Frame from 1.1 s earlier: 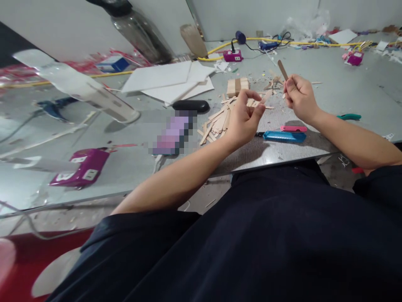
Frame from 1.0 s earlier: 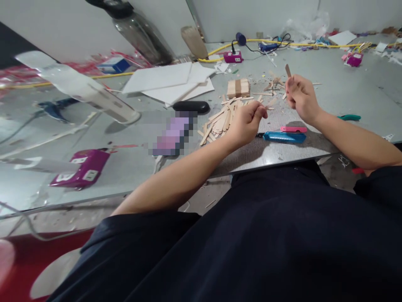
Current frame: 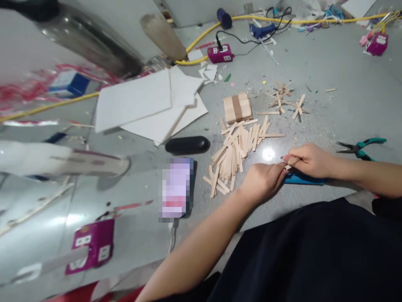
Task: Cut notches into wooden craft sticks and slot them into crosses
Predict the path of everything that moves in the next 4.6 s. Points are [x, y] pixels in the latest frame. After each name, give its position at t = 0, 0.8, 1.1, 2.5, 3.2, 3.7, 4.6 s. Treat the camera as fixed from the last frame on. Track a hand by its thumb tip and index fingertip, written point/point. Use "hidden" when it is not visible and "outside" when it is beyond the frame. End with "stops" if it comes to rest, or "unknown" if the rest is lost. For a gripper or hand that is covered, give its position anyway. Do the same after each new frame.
interlocked wooden stick cross: [278, 102] [278, 102] [278, 102] [278, 102] [276, 98] [280, 139] [286, 158]
notched wooden craft stick: [292, 163] [295, 151] [301, 130] [303, 149] stops
slotted wooden craft stick: [286, 168] [280, 165] [284, 158] [284, 155] [284, 155] hidden hidden
left hand: [287, 172]/[285, 167] [276, 167]/[279, 165] [277, 160]/[275, 159] [287, 202]/[287, 194] [276, 194]/[272, 175] [293, 150]/[285, 152] [286, 161]/[284, 136]
right hand: [283, 161]/[301, 166] [279, 161]/[292, 165] [289, 141]/[291, 144] [304, 108]/[303, 99] [284, 97]/[275, 99] [287, 143]/[280, 141] [288, 167]/[290, 160]

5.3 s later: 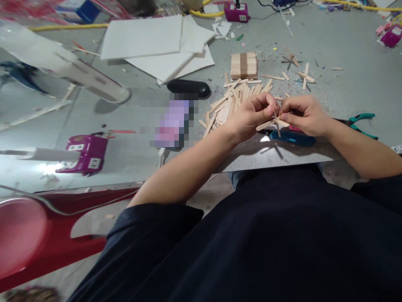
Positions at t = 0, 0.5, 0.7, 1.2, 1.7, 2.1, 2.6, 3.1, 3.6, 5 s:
interlocked wooden stick cross: [276, 122] [275, 123] [275, 124] [276, 114] [276, 114] [279, 119] [279, 119] [279, 121] [271, 108] [277, 127]
left hand: [277, 107]/[267, 112] [279, 107]/[270, 113] [275, 110]/[266, 112] [268, 99]/[263, 100] [268, 111]/[265, 103] [280, 120]/[270, 117] [279, 117]/[274, 114] [278, 116]/[270, 117] [268, 107]/[268, 106] [272, 127]/[272, 130]
right hand: [277, 118]/[281, 123] [277, 123]/[281, 126] [278, 123]/[281, 126] [286, 98]/[287, 101] [280, 101]/[281, 110] [283, 109]/[287, 116] [286, 105]/[288, 113] [288, 112]/[287, 115] [277, 123]/[277, 125] [277, 119]/[277, 123]

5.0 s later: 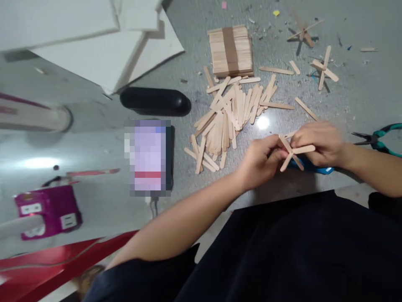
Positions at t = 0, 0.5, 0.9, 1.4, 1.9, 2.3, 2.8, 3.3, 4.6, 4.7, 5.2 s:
interlocked wooden stick cross: [291, 153] [290, 161] [295, 163] [291, 150] [291, 140] [289, 140] [289, 147] [289, 149] [285, 149] [285, 148] [284, 144]
left hand: [285, 154]/[286, 160] [276, 158]/[284, 163] [292, 159]/[290, 163] [279, 152]/[285, 152] [280, 146]/[286, 145] [281, 147]/[284, 146] [280, 155]/[293, 136] [287, 155]/[286, 154] [294, 156]/[282, 156] [295, 154]/[281, 157] [291, 156]/[277, 155]
right hand: [294, 150]/[293, 154] [293, 146]/[299, 153] [298, 150]/[296, 150] [299, 142]/[301, 125] [291, 148]/[282, 148] [293, 149]/[275, 148] [292, 153]/[278, 151] [292, 151]/[292, 151] [283, 148]/[288, 157] [284, 144]/[287, 157] [290, 148]/[291, 161]

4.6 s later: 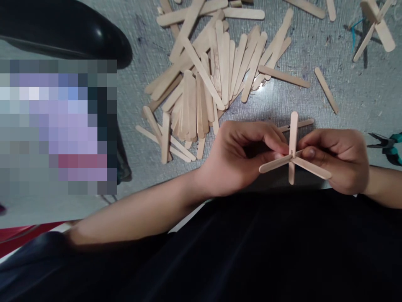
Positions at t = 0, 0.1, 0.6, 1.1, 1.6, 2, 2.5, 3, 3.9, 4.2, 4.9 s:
interlocked wooden stick cross: [293, 157] [292, 156] [291, 148] [291, 150] [291, 168] [291, 168] [289, 158] [286, 158] [287, 154] [288, 161] [313, 126]
left hand: [306, 175]/[287, 168] [307, 173]/[285, 168] [301, 174]/[278, 160] [298, 166]/[275, 153] [295, 203]/[330, 128] [297, 201]/[314, 135] [300, 189]/[319, 132] [303, 179]/[305, 121] [287, 165]/[275, 162] [291, 172]/[271, 169] [292, 205]/[294, 221]
right hand: [290, 156]/[292, 164] [293, 150]/[291, 162] [300, 157]/[294, 168] [294, 171]/[297, 180] [291, 171]/[294, 179] [290, 174]/[293, 180] [288, 165]/[296, 173] [296, 161]/[296, 178] [293, 158]/[304, 174] [295, 162]/[312, 181] [324, 129]/[321, 161]

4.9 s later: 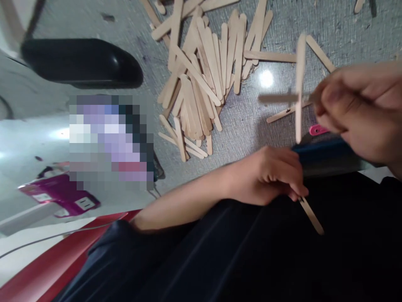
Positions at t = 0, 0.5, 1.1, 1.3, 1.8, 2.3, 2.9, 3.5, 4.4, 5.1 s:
interlocked wooden stick cross: [300, 97] [309, 75] [305, 85] [300, 90] [293, 88] [298, 105] [292, 105] [299, 96] [291, 103] [289, 121]
notched wooden cross-piece stick: [310, 215] [309, 143] [302, 130] [301, 134] [288, 140] [290, 151] [278, 127] [281, 132] [275, 132] [282, 162]
left hand: [299, 190]/[298, 206] [293, 151]/[291, 141] [285, 134]/[285, 128] [283, 131]/[288, 130] [285, 124]/[271, 126] [271, 128]/[266, 130] [266, 112]/[263, 123] [269, 113]/[266, 122] [269, 109]/[263, 118] [293, 144]/[284, 140]
right hand: [310, 97]/[318, 138] [323, 68]/[316, 104] [311, 80]/[303, 108] [307, 92]/[301, 111] [303, 94]/[298, 118] [305, 112]/[305, 129] [299, 112]/[300, 131] [302, 107]/[304, 126] [292, 118]/[300, 135] [298, 131]/[296, 148]

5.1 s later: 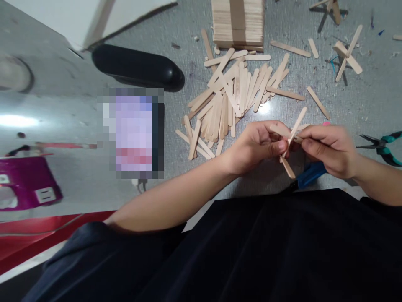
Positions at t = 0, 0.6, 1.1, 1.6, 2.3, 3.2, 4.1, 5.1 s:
interlocked wooden stick cross: [293, 135] [283, 138] [281, 130] [284, 119] [283, 123] [284, 131] [295, 106] [295, 106]
notched wooden cross-piece stick: [286, 164] [277, 166] [279, 160] [283, 144] [281, 148] [279, 149] hidden hidden
blue utility knife: [309, 175] [309, 175] [309, 175] [309, 175] [309, 175] [309, 175] [309, 175] [305, 165]
left hand: [298, 147]/[287, 149] [295, 148]/[270, 151] [289, 140]/[273, 143] [284, 135]/[281, 115] [289, 142]/[276, 116] [287, 132]/[279, 123] [282, 114]/[274, 115] [275, 129]/[274, 130]
right hand: [299, 142]/[295, 157] [303, 142]/[296, 156] [301, 132]/[306, 144] [303, 124]/[312, 139] [301, 125]/[308, 137] [294, 138]/[320, 150] [308, 107]/[307, 114] [315, 164]/[311, 159]

